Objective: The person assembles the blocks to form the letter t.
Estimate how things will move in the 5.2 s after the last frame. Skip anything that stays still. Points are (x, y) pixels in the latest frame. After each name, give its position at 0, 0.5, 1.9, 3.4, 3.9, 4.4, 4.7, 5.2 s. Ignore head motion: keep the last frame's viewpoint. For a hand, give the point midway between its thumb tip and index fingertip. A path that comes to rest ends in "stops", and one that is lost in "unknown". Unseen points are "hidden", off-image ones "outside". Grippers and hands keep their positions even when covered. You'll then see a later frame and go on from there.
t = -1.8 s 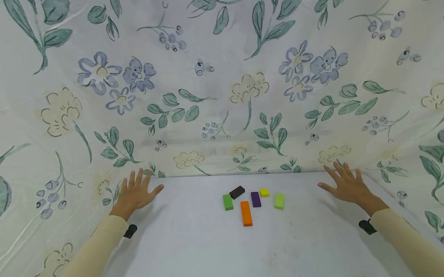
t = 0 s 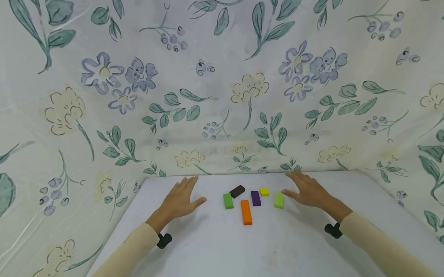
long orange block: (246, 212) (246, 212) (246, 212) (247, 213) (247, 213) (247, 212) (247, 209) (251, 231)
left hand: (197, 188) (212, 195) (239, 204) (242, 213) (242, 213) (243, 213) (243, 210) (247, 231)
right hand: (280, 183) (267, 187) (250, 200) stops

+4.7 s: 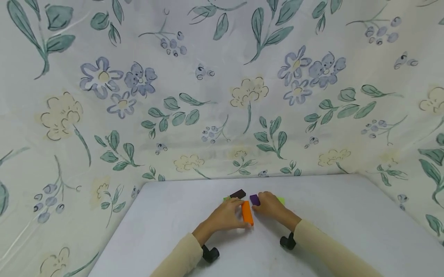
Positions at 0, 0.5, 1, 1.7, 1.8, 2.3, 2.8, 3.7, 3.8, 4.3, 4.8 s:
long orange block: (248, 213) (252, 236) (251, 239) stops
purple block: (255, 200) (255, 200) (259, 203) (257, 214) (256, 215) (258, 216) (258, 218) stops
left hand: (244, 215) (247, 236) (246, 247) stops
right hand: (252, 206) (252, 205) (257, 206) (255, 216) (255, 217) (256, 218) (255, 220) stops

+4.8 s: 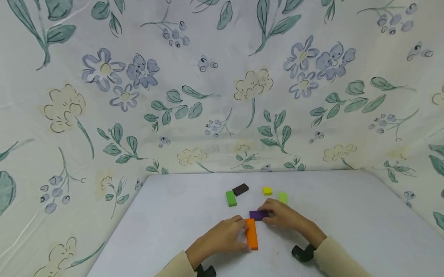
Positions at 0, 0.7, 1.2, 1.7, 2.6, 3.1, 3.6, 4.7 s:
left hand: (245, 241) (246, 241) (245, 240) (234, 215) (224, 195) (225, 196) (225, 202) (225, 207)

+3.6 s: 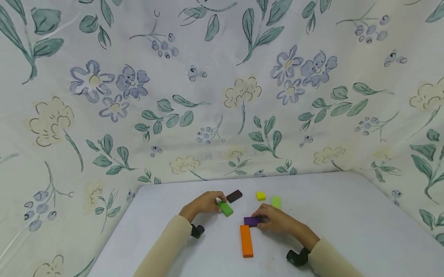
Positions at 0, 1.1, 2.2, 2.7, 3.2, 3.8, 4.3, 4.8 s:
green block: (225, 208) (226, 212) (234, 218) (235, 220) (235, 221) (235, 221) stops
left hand: (219, 208) (218, 213) (226, 219) (227, 222) (228, 223) (229, 225) (243, 230) (241, 226)

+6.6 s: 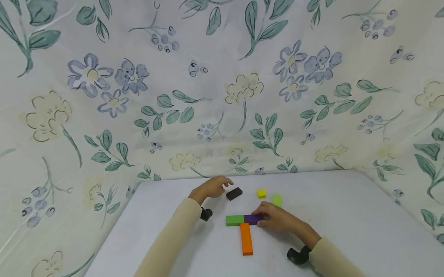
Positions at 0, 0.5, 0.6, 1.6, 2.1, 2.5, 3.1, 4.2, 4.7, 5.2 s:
dark brown block: (234, 193) (234, 193) (234, 193) (235, 192) (237, 198) (240, 202) (241, 206) stops
left hand: (223, 188) (230, 192) (230, 193) (230, 194) (233, 200) (235, 203) (237, 207) (237, 210) (239, 212) (242, 223)

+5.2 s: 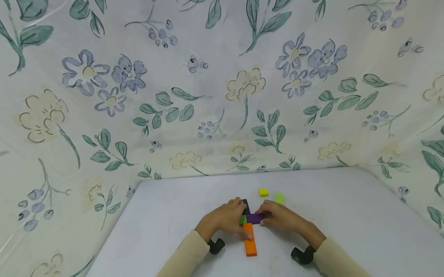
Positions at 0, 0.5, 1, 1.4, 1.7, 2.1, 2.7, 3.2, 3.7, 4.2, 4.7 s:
right hand: (253, 220) (253, 219) (253, 219) (253, 219) (253, 219) (259, 211) (273, 191) (258, 196) (257, 195) (256, 189) (258, 190)

